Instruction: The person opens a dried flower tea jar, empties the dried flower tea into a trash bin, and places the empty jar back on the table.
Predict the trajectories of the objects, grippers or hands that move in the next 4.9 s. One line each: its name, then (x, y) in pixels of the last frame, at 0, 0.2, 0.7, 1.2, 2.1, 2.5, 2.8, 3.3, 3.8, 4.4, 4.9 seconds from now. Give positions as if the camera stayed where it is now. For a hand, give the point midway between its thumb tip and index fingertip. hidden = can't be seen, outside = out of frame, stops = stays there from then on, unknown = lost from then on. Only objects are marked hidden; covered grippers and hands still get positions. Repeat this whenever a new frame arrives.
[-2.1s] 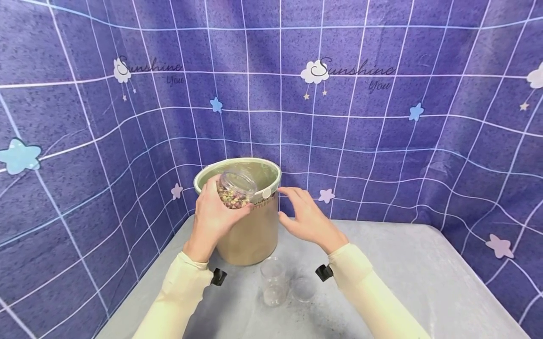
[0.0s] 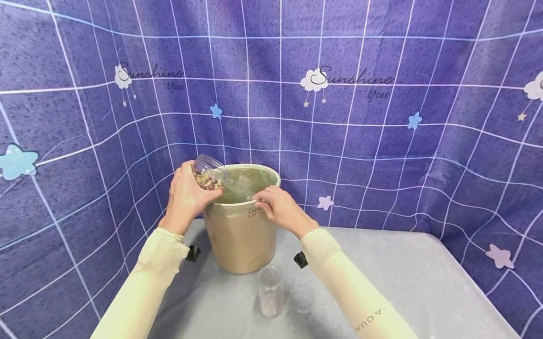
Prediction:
clear plastic flower tea jar: (208, 175) (207, 174) (210, 170) (213, 171) (212, 171) (211, 170) (213, 171) (213, 171) (212, 171) (215, 170) (224, 172)
left hand: (203, 178) (203, 177) (205, 173) (207, 174) (207, 173) (205, 171) (205, 169) (205, 169) (205, 170) (208, 167) (216, 167)

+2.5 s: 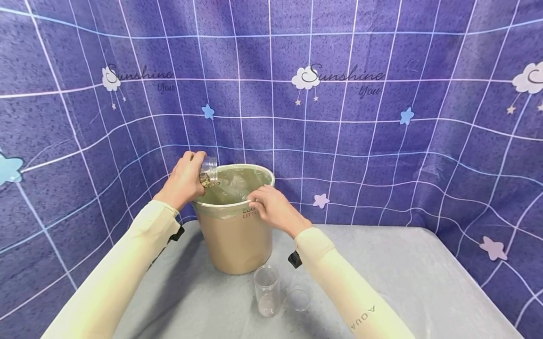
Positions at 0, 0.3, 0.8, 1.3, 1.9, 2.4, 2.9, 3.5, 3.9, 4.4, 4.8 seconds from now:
clear plastic flower tea jar: (204, 171) (205, 172) (205, 172) (205, 172) (208, 171) (216, 172) (222, 174) (224, 176) (223, 178) (225, 179) (221, 174)
left hand: (197, 172) (197, 171) (197, 171) (197, 171) (200, 169) (208, 168) (217, 165) (218, 171) (217, 176) (219, 179) (212, 170)

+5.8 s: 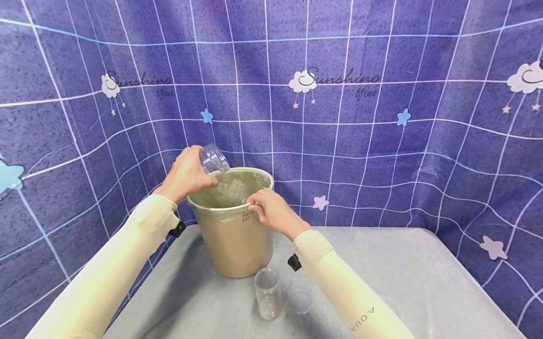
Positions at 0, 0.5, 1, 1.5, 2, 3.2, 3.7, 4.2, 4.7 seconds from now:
clear plastic flower tea jar: (211, 163) (210, 166) (209, 168) (211, 172) (210, 176) (217, 186) (231, 191) (239, 190) (261, 195)
left hand: (204, 168) (205, 172) (206, 172) (208, 174) (206, 178) (213, 188) (227, 193) (237, 191) (258, 197)
right hand: (243, 206) (243, 206) (243, 206) (242, 206) (242, 201) (266, 204) (277, 208) (293, 213) (307, 219)

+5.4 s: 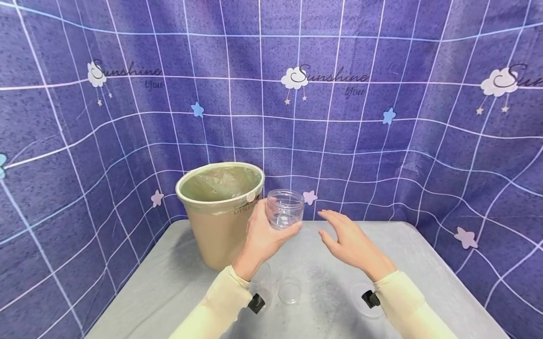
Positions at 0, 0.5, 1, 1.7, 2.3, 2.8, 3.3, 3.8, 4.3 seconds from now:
clear plastic flower tea jar: (284, 210) (306, 227) (319, 246) (330, 267) (333, 277) (333, 283) (333, 287) stops
left hand: (281, 212) (301, 227) (315, 245) (323, 267) (326, 278) (326, 285) (327, 289) stops
right hand: (314, 222) (328, 229) (345, 233) (357, 237) (362, 240) stops

